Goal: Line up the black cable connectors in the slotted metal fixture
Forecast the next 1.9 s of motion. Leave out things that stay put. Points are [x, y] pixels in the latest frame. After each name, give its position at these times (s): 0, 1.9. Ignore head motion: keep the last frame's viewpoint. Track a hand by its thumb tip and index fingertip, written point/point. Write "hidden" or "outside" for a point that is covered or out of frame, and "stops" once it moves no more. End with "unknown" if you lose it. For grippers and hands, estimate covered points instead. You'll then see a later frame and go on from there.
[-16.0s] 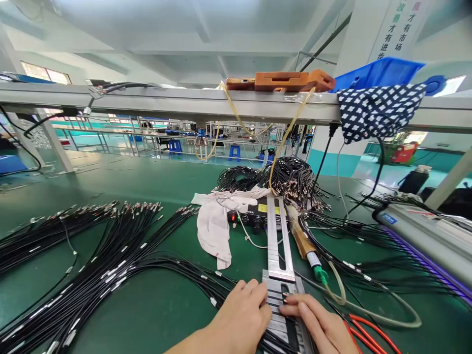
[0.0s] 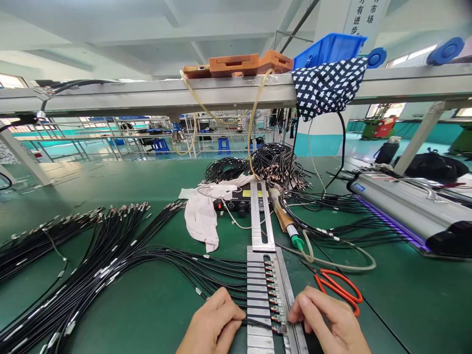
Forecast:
left hand: [234, 315]/[243, 327] outside
right hand: [297, 296]/[292, 324] [290, 294]/[280, 313]

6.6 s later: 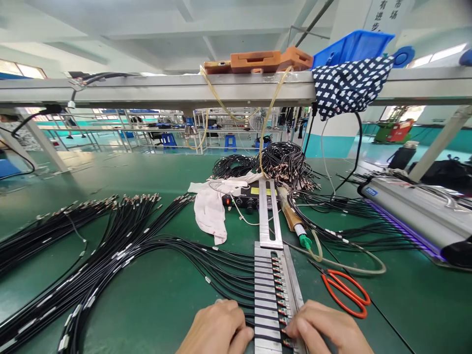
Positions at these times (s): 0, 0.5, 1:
left hand: [242, 330]/[239, 345] [257, 338]/[236, 349] outside/[247, 353]

